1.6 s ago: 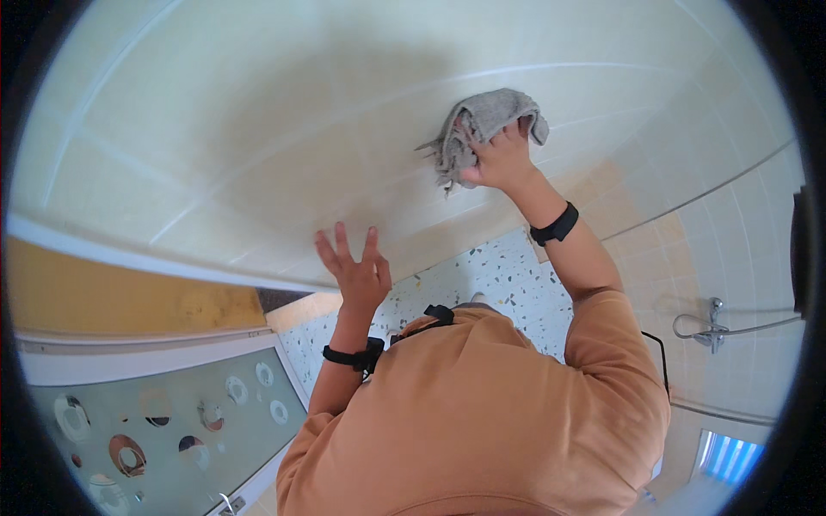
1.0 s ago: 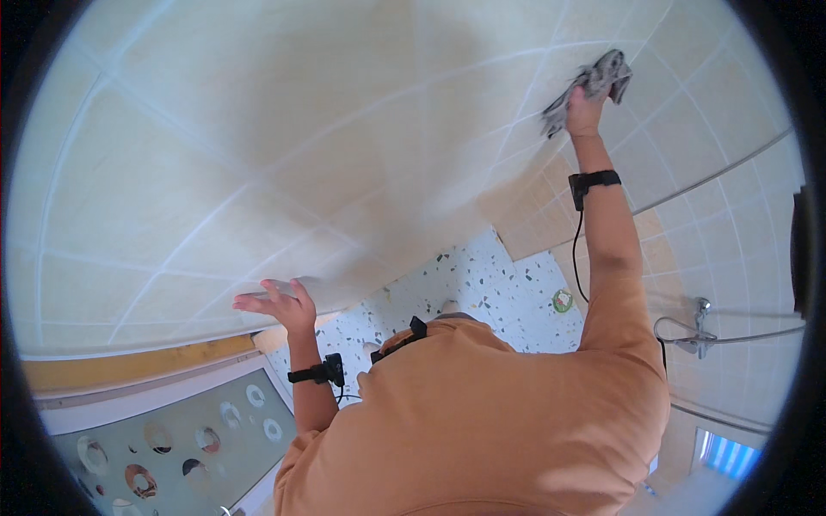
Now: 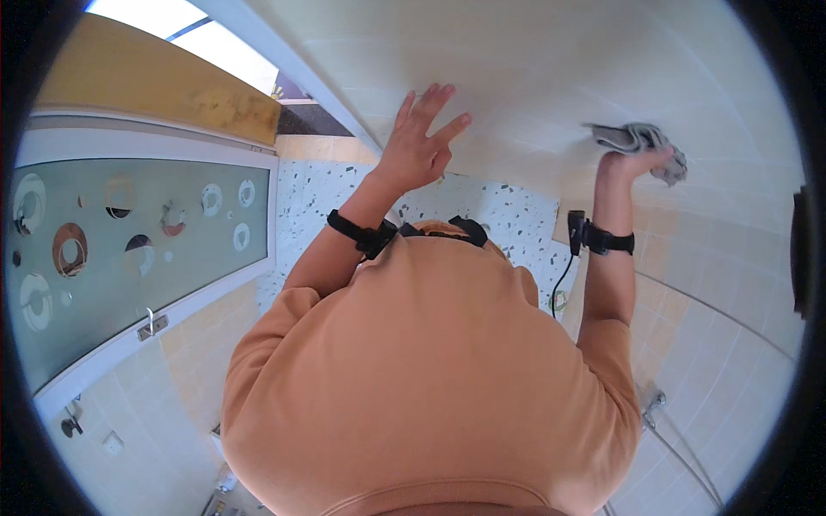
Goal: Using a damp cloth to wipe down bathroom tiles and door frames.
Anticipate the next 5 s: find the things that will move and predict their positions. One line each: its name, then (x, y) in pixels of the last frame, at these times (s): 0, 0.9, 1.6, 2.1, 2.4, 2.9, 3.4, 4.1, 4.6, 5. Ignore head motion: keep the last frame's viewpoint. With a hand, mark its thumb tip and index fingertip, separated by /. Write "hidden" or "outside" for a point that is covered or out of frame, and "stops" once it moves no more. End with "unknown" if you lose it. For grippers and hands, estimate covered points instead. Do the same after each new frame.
gray cloth: (641, 142) (385, 80) (631, 160) (680, 196) (657, 181) (544, 117) (382, 95) (502, 106) (464, 111) (437, 105)
left hand: (441, 141)/(471, 118) (330, 151)/(331, 122) (460, 125)/(470, 89) (460, 131)/(471, 88) (442, 138)/(461, 100) (360, 150)/(364, 112) (300, 175)/(294, 140) (343, 151)/(347, 118) (306, 161)/(304, 129) (322, 143)/(323, 109)
right hand: (669, 150)/(655, 130) (375, 101)/(364, 92) (619, 175)/(623, 171) (671, 183)/(687, 189) (677, 178)/(667, 163) (569, 107)/(549, 94) (403, 70)/(378, 61) (476, 120)/(475, 97) (467, 127)/(461, 109) (451, 123)/(438, 106)

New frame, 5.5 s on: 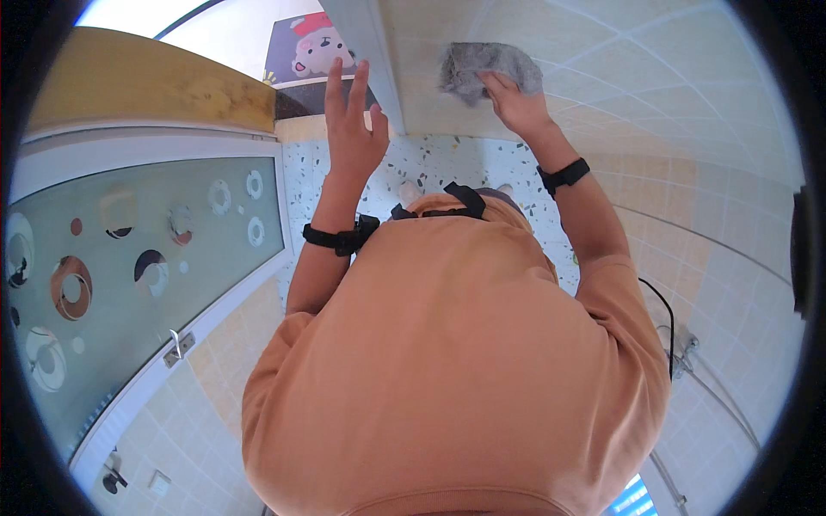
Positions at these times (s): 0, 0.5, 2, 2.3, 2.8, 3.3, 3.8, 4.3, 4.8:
gray cloth: (488, 68) (522, 77) (515, 88) (470, 79) (466, 70) (487, 62) (506, 66) (500, 74) (460, 68)
left hand: (375, 106)/(368, 64) (371, 88)/(336, 49) (418, 54)/outside (415, 51)/outside (406, 40)/outside (400, 33)/outside (400, 29)/outside (393, 30)/outside (385, 22)/outside
right hand: (500, 91)/(483, 74) (518, 101)/(509, 84) (519, 83)/(539, 83) (476, 75)/(502, 75) (461, 74)/(490, 72) (468, 67)/(499, 67) (503, 73)/(526, 73) (535, 81)/(542, 72) (488, 56)/(503, 62)

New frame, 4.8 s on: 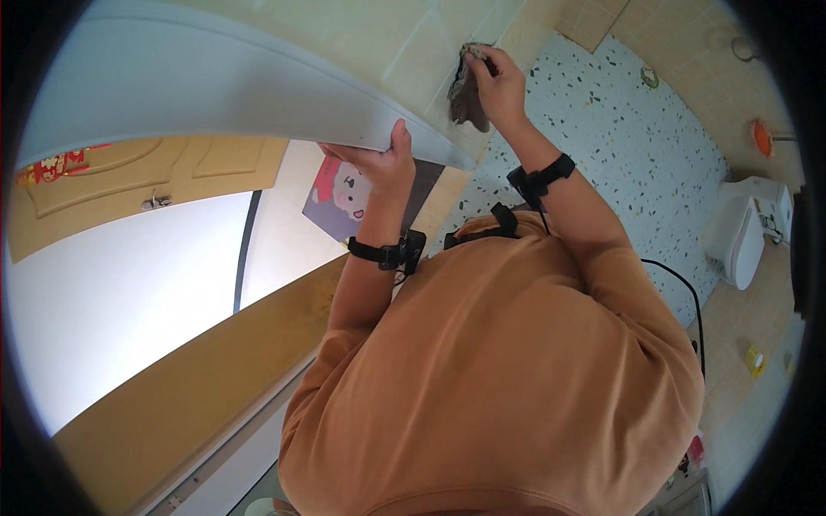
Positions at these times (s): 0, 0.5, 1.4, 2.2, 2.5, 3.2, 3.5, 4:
right hand: (467, 59)/(476, 50) (473, 47)/(480, 42) (482, 39)/(487, 34) (480, 44)/(485, 39) (481, 41)/(484, 36) (480, 41)/(486, 37) (478, 54)/(479, 48) (471, 56)/(473, 48)

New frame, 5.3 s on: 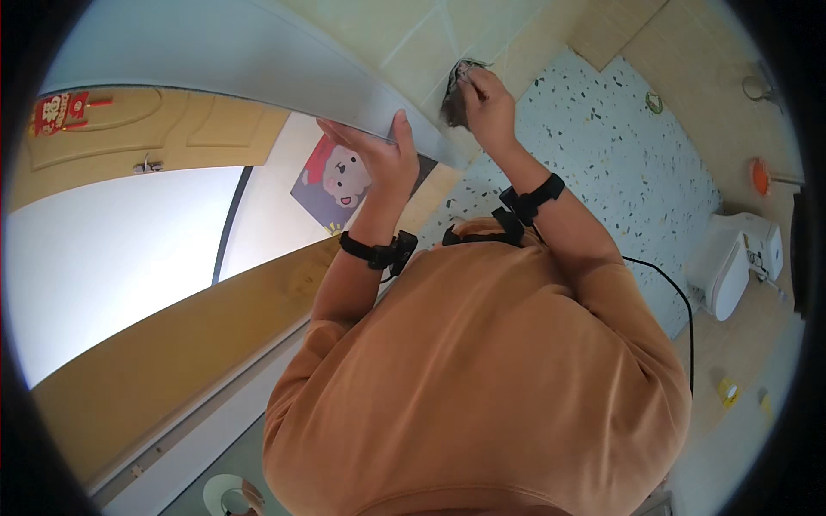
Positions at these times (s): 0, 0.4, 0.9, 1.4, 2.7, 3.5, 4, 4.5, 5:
gray cloth: (457, 94) (477, 86) (469, 98) (480, 88) (477, 87) (479, 85) (479, 88) (455, 78) (441, 78)
left hand: (406, 116)/(323, 110) (417, 120)/(336, 111) (410, 120)/(335, 119) (412, 123)/(335, 121) (410, 123)/(335, 125) (412, 121)/(338, 121) (414, 121)/(340, 121) (398, 126)/(327, 122) (385, 132)/(320, 137)
right hand: (463, 82)/(467, 73) (482, 70)/(494, 45) (483, 77)/(487, 51) (489, 59)/(492, 54) (484, 64)/(482, 61) (489, 53)/(486, 51) (489, 57)/(488, 54) (461, 67)/(457, 63) (435, 109)/(425, 96)

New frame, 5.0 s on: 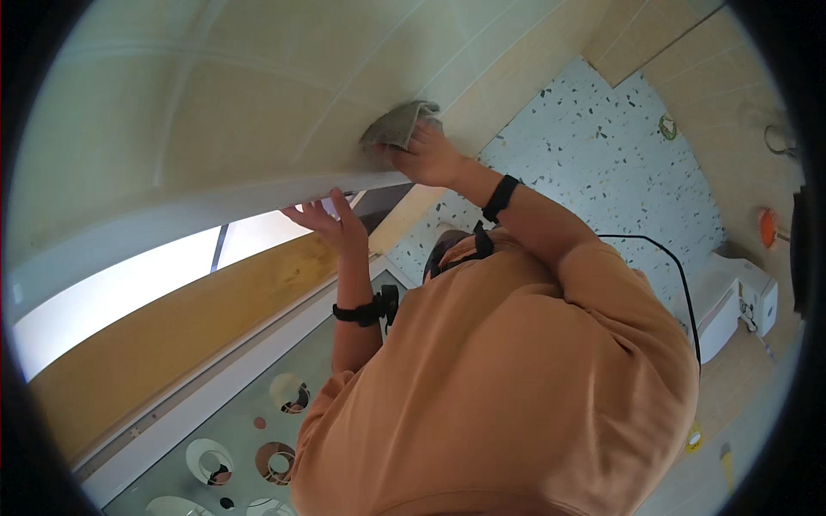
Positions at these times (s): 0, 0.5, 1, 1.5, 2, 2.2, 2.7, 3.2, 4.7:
gray cloth: (398, 126) (449, 84) (453, 77) outside outside outside (527, 36) (414, 132) outside
left hand: (336, 188)/(280, 191) (418, 220)/(408, 191) (416, 179)/(407, 164) (429, 161)/(416, 155) (406, 184)/(384, 196) (413, 168)/(383, 181) (426, 196)/(399, 192) (408, 265)/(390, 254) (475, 169)/(447, 165)
right hand: (391, 158)/(378, 148) (469, 37)/(493, 21) (473, 42)/(495, 32) outside outside outside (515, 11)/(510, 10) (400, 117)/(391, 124) outside

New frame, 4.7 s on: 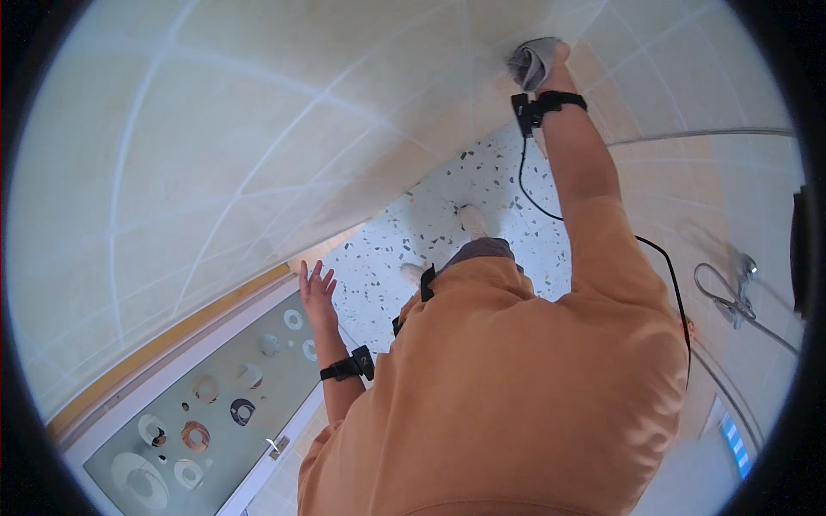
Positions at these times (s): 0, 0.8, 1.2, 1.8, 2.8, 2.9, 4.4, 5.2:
gray cloth: (532, 62) (396, 143) (308, 214) (339, 205) (439, 55) (442, 57) (303, 206) (437, 128)
left hand: (315, 275)/(301, 263) (333, 325)/(323, 314) (342, 385)/(337, 378) (318, 351)/(313, 339) (289, 240)/(258, 239) (291, 238)/(260, 238) (348, 273)/(327, 281) (356, 233)/(333, 231)
right hand: (522, 46)/(532, 39) (378, 129)/(385, 120) (296, 213)/(300, 208) (325, 196)/(325, 192) (410, 81)/(404, 50) (414, 86)/(407, 54) (310, 225)/(304, 221) (426, 140)/(422, 130)

